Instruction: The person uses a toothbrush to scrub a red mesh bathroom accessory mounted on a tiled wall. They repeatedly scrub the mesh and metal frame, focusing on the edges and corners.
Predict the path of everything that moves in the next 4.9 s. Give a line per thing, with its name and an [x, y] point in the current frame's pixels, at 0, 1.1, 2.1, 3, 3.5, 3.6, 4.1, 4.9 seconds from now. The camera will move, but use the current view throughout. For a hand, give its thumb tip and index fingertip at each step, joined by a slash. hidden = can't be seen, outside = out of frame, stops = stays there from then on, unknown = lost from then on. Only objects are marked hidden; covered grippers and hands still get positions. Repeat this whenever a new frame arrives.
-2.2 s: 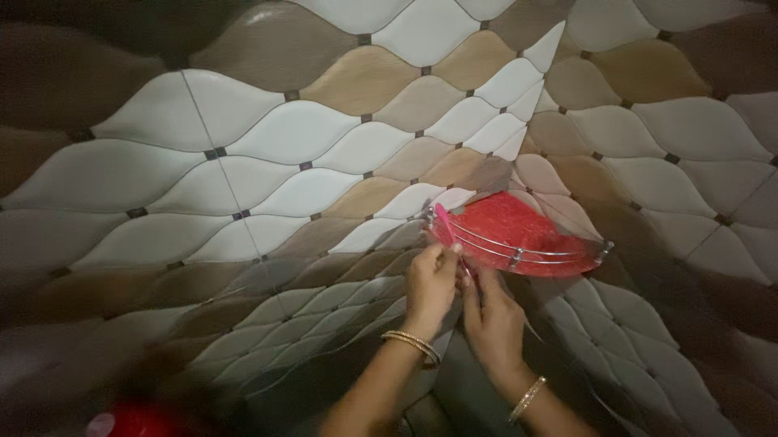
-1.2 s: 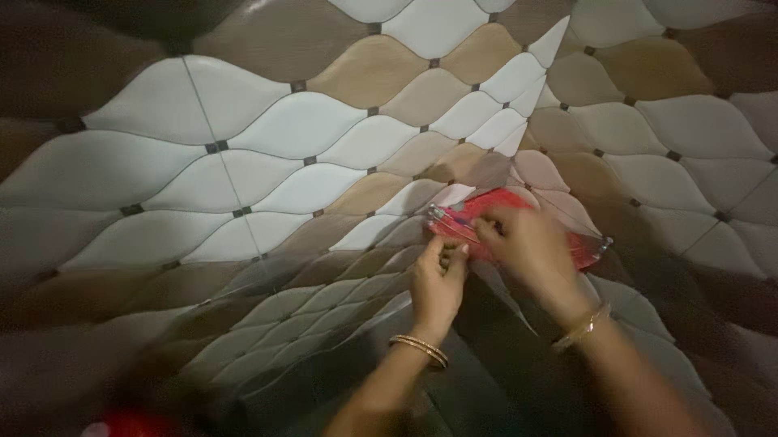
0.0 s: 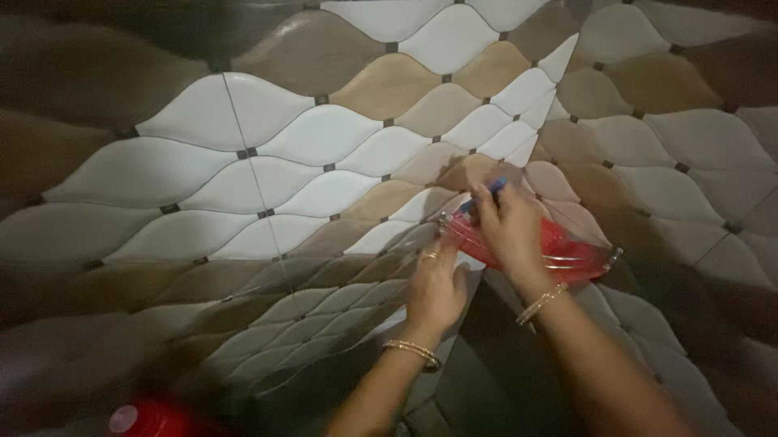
pink and blue toothbrush: [487, 194] [479, 211] [499, 208] [482, 199] [479, 204] [469, 205] [485, 201] [494, 203]
left hand: [461, 270]/[457, 237] [452, 283]/[453, 245] [452, 278]/[453, 245] [447, 286]/[452, 243] [451, 290]/[455, 246] stops
right hand: [475, 187]/[488, 206] [467, 208]/[475, 214] [482, 205]/[485, 217] [491, 182]/[485, 197] [471, 203]/[493, 214] [460, 201]/[476, 212] [481, 193]/[490, 211] [487, 198]/[496, 208]

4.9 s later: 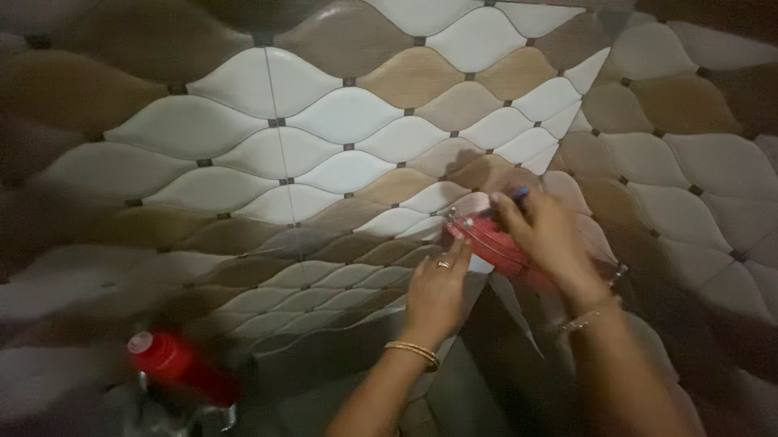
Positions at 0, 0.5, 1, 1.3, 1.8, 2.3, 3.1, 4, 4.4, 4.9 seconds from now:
pink and blue toothbrush: [501, 204] [513, 217] [538, 221] [512, 208] [535, 217] [563, 219] [592, 230] [628, 246] [651, 253] [606, 243]
left hand: [452, 284]/[467, 241] [467, 260]/[463, 234] [515, 246]/[511, 234] [492, 231]/[491, 216] [513, 246]/[507, 234] [530, 247]/[525, 232] [552, 256]/[552, 241] [592, 267]/[595, 253] [620, 263]/[634, 243] [565, 261]/[567, 250]
right hand: [495, 198]/[503, 209] [502, 215]/[518, 227] [522, 225]/[547, 230] [501, 207]/[521, 218] [522, 216]/[545, 226] [550, 219]/[568, 230] [577, 225]/[581, 232] [621, 237]/[627, 236] [651, 238]/[657, 230] [596, 237]/[606, 243]

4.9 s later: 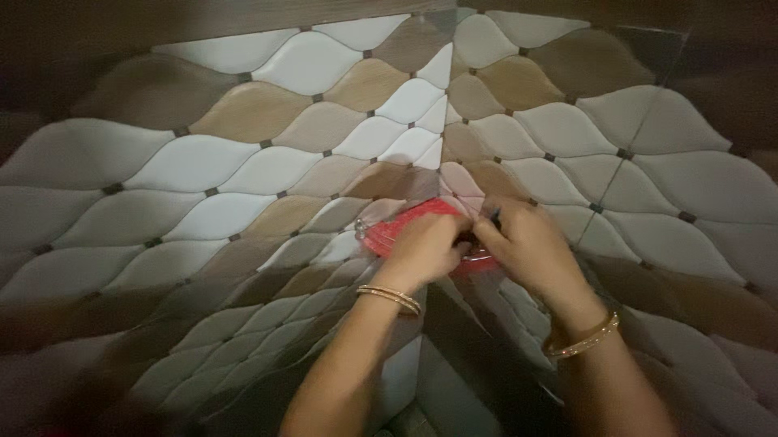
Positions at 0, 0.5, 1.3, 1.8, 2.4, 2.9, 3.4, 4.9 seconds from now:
pink and blue toothbrush: [489, 223] [511, 237] [498, 244] [477, 237] [458, 220] [425, 232] [440, 220] [428, 229]
left hand: [466, 247]/[466, 236] [495, 251]/[494, 242] [472, 264]/[474, 254] [446, 269]/[455, 249] [445, 278]/[457, 250] stops
right hand: [479, 221]/[490, 223] [503, 239]/[515, 234] [511, 259]/[507, 247] [498, 247]/[488, 237] [477, 226]/[467, 217] [446, 235]/[437, 229] [463, 223]/[450, 210] [450, 232]/[439, 225]

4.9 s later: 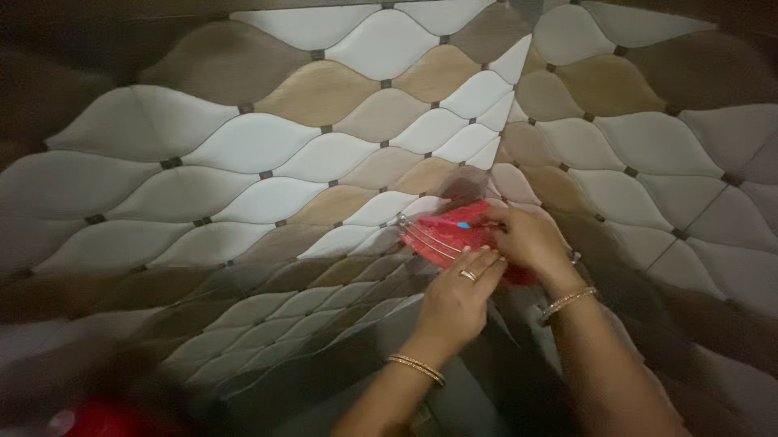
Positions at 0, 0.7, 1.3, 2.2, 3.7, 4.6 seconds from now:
pink and blue toothbrush: [467, 226] [482, 223] [479, 228] [508, 214] [502, 224] [481, 230]
right hand: [490, 232]/[479, 223] [505, 232]/[497, 219] [497, 234]/[488, 222] [521, 225]/[511, 213] [523, 237]/[507, 221] [503, 240]/[492, 231]

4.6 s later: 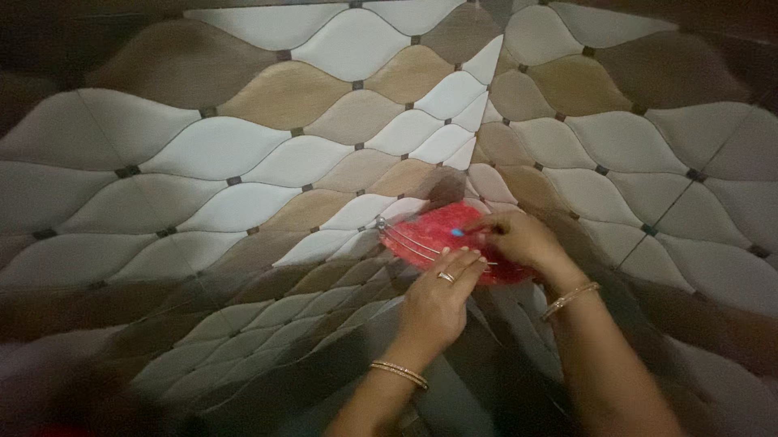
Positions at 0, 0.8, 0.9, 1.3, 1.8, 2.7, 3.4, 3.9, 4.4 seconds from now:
pink and blue toothbrush: [461, 232] [444, 240] [449, 241] [490, 250] [523, 247] [528, 250] [514, 253] [526, 252] [536, 304]
right hand: [482, 241]/[472, 232] [466, 242]/[455, 235] [470, 242]/[461, 237] [516, 252]/[500, 244] [549, 261]/[549, 245] [536, 273]/[535, 253] [534, 266]/[524, 253] [537, 268]/[531, 251] [565, 337]/[557, 311]

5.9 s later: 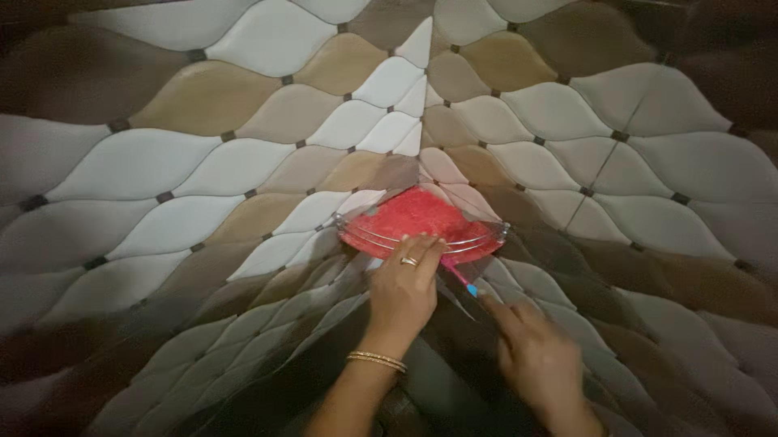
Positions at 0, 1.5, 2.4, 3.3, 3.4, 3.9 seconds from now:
pink and blue toothbrush: [473, 291] [517, 281] [515, 289] [502, 289] [511, 284] [498, 294]
right hand: [506, 334]/[486, 295] [537, 315]/[531, 291] [531, 319]/[528, 298] [511, 321]/[511, 295] [519, 317]/[520, 291] [518, 329]/[512, 300]

